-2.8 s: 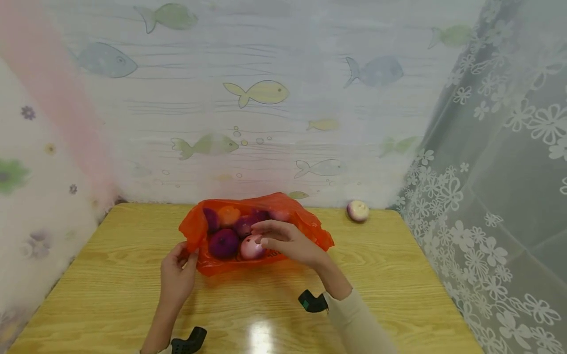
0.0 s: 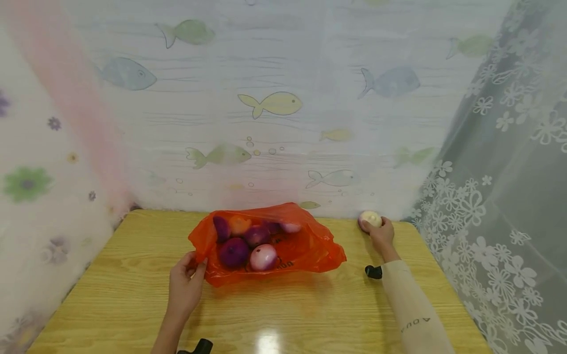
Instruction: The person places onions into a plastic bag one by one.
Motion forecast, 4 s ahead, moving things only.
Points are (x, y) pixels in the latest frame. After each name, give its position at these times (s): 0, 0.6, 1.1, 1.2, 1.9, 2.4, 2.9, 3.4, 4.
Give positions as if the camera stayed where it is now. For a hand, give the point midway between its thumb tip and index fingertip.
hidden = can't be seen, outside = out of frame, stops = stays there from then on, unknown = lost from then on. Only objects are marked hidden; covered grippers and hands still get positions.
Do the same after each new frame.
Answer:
white and purple peeled onion: (369, 221) (368, 221) (368, 218) (367, 214) (361, 209) (348, 223) (293, 257) (263, 247) (251, 224)
right hand: (369, 219) (368, 219) (368, 216) (367, 213) (362, 208) (349, 222) (294, 251) (262, 239) (249, 222)

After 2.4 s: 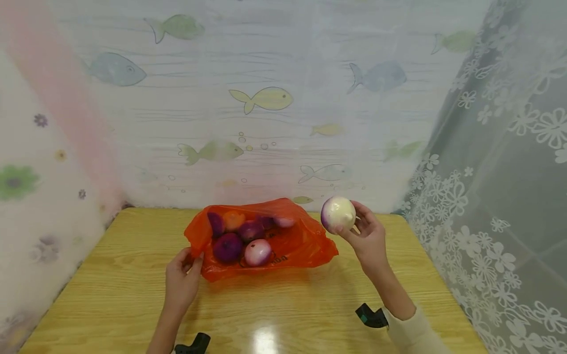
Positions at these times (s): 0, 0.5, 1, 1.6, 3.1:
white and purple peeled onion: (338, 215) (285, 249) (256, 240) (244, 219) (249, 205)
right hand: (339, 215) (287, 244) (256, 234) (242, 218) (249, 203)

